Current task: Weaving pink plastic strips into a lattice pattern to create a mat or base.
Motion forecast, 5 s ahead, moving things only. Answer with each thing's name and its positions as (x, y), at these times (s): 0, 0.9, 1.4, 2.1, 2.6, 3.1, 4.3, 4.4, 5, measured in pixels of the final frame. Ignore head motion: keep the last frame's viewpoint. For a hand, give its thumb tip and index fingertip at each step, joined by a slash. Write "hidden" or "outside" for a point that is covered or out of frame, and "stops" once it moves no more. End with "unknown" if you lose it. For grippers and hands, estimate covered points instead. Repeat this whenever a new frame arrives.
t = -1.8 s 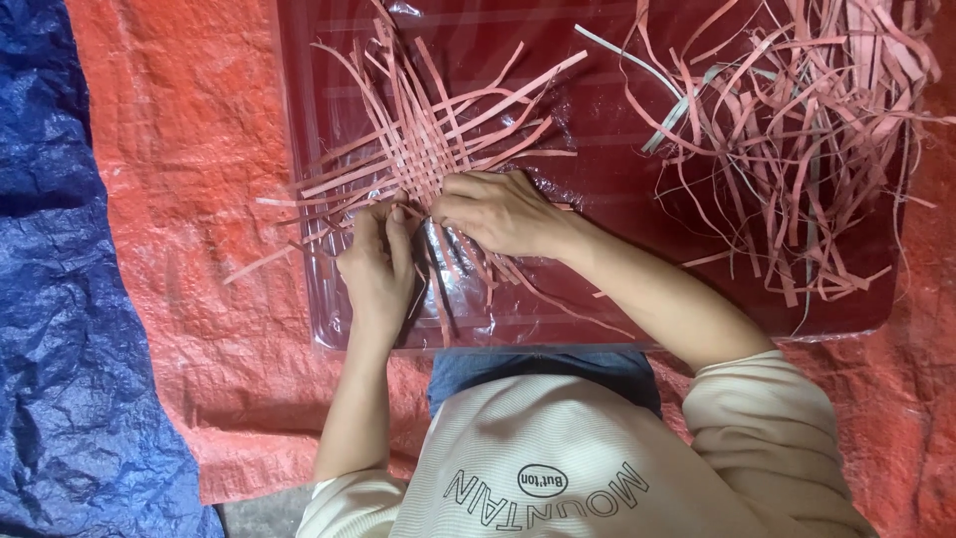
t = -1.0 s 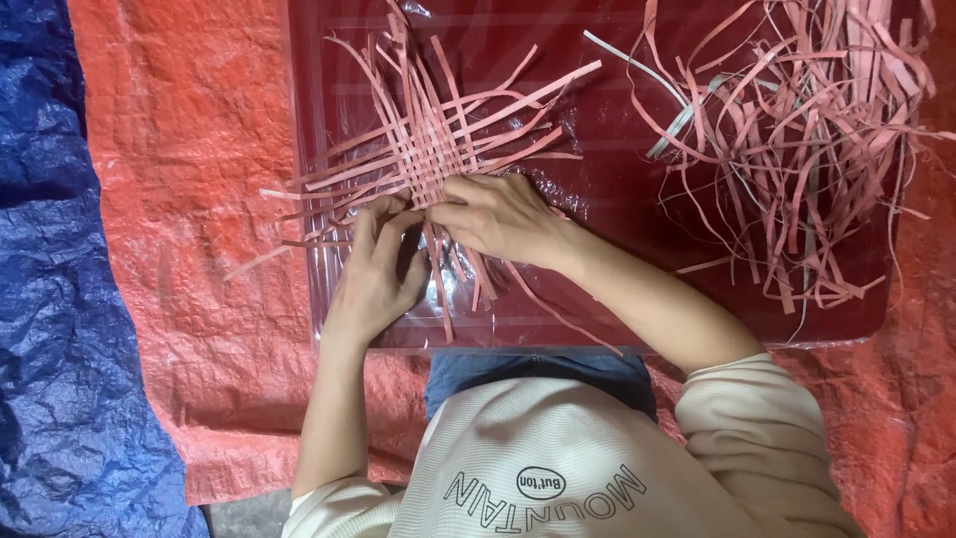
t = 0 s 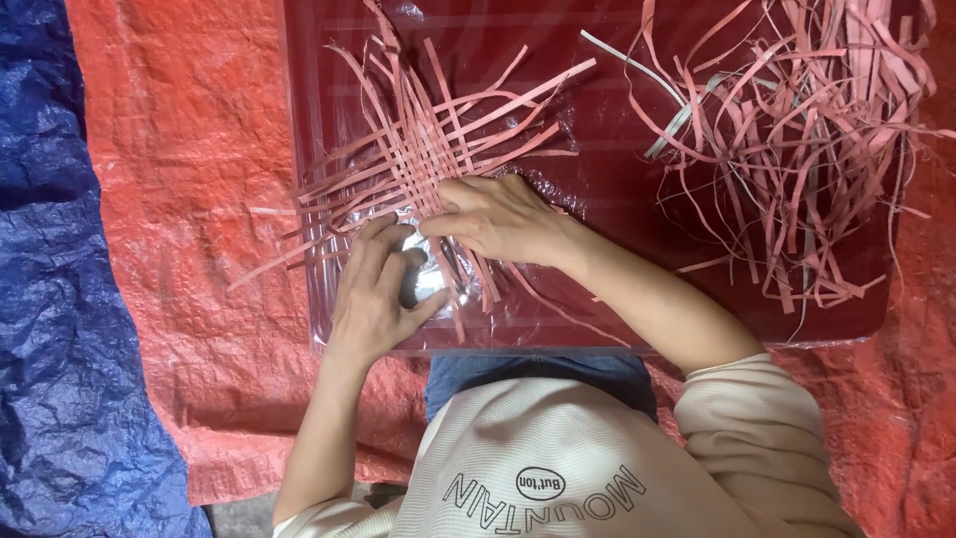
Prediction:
left hand: (445, 290)/(416, 257) (427, 303)/(455, 287) (457, 316)/(451, 294) (366, 243)/(362, 245) (434, 260)/(413, 250) (414, 242)/(410, 235) (415, 229)/(417, 217) stops
right hand: (452, 228)/(428, 229) (454, 223)/(435, 226) (449, 228)/(429, 227) (454, 217)/(428, 226) (444, 230)/(444, 221) (448, 225)/(449, 220) (477, 206)/(474, 193) (477, 208)/(474, 194) (485, 219)/(482, 207)

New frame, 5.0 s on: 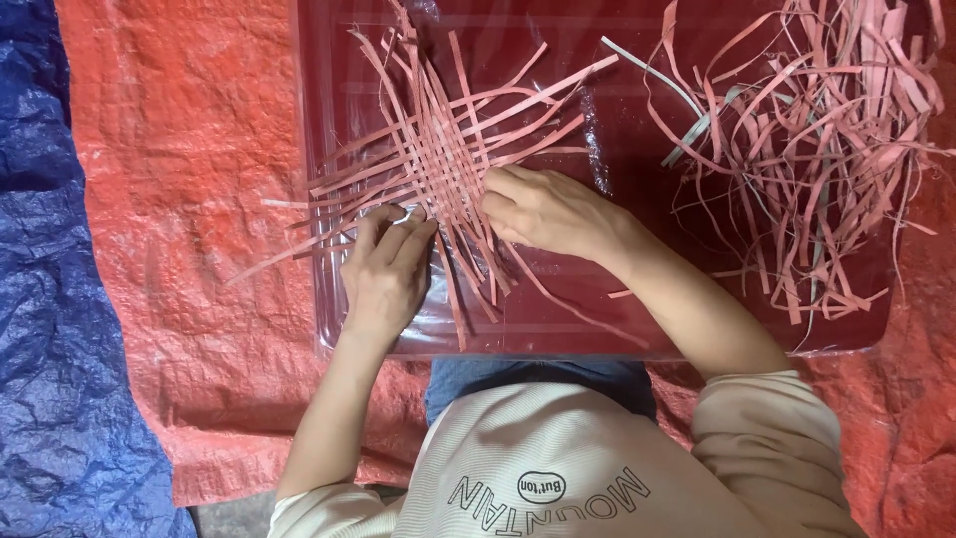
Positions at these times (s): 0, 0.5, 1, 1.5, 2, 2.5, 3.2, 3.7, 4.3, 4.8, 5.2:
left hand: (424, 237)/(432, 220) (426, 238)/(432, 224) (428, 233)/(428, 223) (439, 242)/(433, 218) (430, 240)/(433, 220) (428, 231)/(428, 221) (428, 232)/(430, 213) (442, 228)/(438, 198) (437, 246)/(491, 222) stops
right hand: (499, 223)/(498, 211) (489, 210)/(494, 204) (483, 217)/(497, 212) (479, 217)/(470, 198) (488, 209)/(472, 194) (517, 188)/(485, 180) (481, 246)/(465, 213) (484, 247)/(462, 219) (500, 221)/(508, 200) (544, 184)/(543, 187) (522, 155)/(527, 156)

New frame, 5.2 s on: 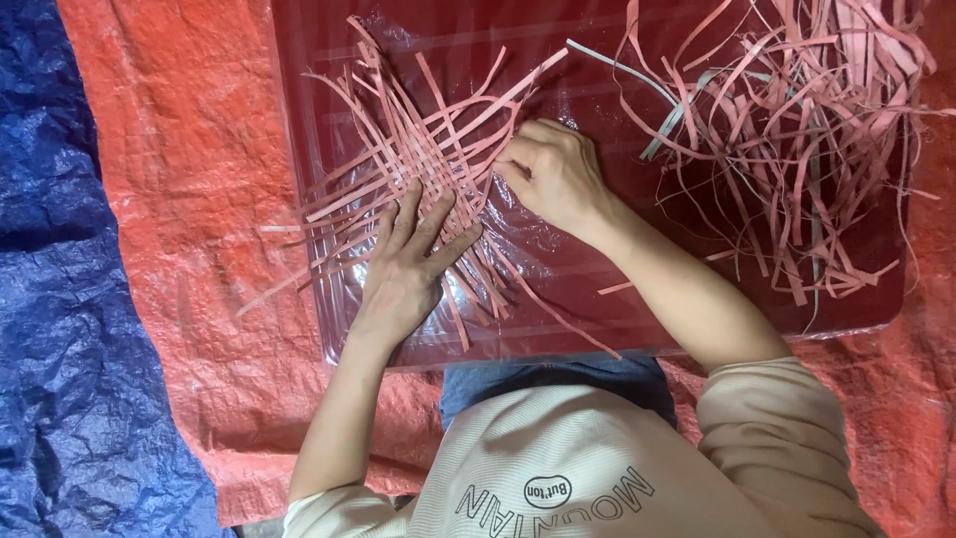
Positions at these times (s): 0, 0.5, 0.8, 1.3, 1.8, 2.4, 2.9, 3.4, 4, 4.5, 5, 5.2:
left hand: (425, 259)/(478, 230) (426, 261)/(476, 230) (424, 262)/(477, 231) (425, 260)/(476, 232) (427, 262)/(476, 232) (418, 261)/(475, 228) (427, 256)/(449, 202) (431, 269)/(412, 254) (406, 242)/(405, 237) (406, 256)/(446, 226) (421, 248)/(425, 235) (420, 245)/(421, 237)
right hand: (501, 163)/(506, 163) (494, 153)/(492, 146) (500, 147)/(497, 142) (492, 151)/(496, 152) (515, 156)/(519, 163) stops

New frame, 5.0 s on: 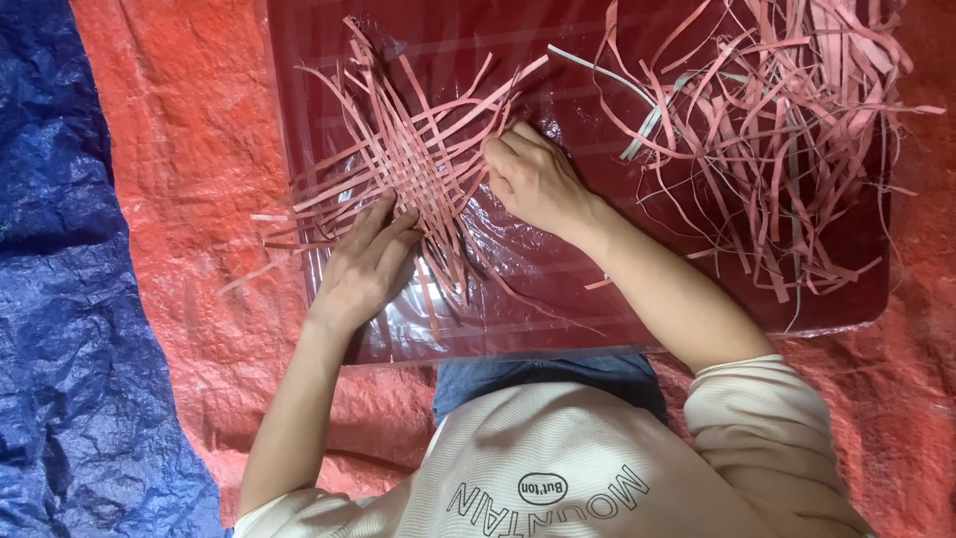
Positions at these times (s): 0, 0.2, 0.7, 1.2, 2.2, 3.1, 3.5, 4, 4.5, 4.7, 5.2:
left hand: (410, 246)/(412, 233) (409, 243)/(409, 235) (407, 239)/(435, 231) (417, 243)/(431, 228) (413, 235)/(420, 225) (415, 246)/(425, 231) (405, 260)/(428, 229) (404, 236)/(412, 224) (401, 239)/(404, 233) (411, 237)/(411, 230) (403, 231)/(407, 225)

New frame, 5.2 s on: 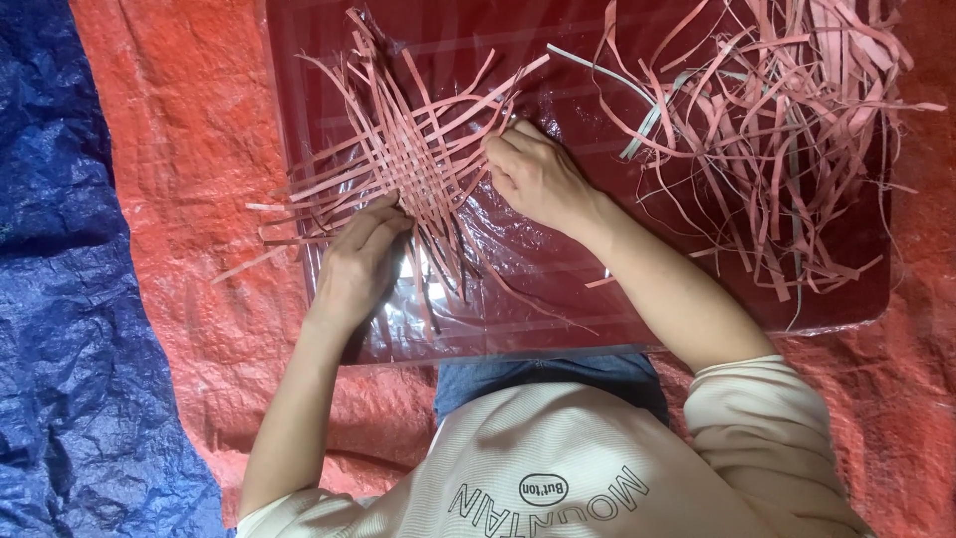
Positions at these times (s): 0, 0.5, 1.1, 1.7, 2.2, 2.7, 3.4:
left hand: (402, 231)/(405, 225) (406, 242)/(411, 226) (439, 216)/(408, 188) (428, 245)/(443, 193) (433, 250)/(439, 197) (434, 246)/(439, 194) (435, 242)/(435, 197)
right hand: (496, 160)/(494, 158) (499, 158)/(500, 165) (502, 160)/(503, 165) (501, 172)/(509, 173) (499, 267)/(486, 231) (468, 233)/(462, 213) (502, 265)/(481, 228)

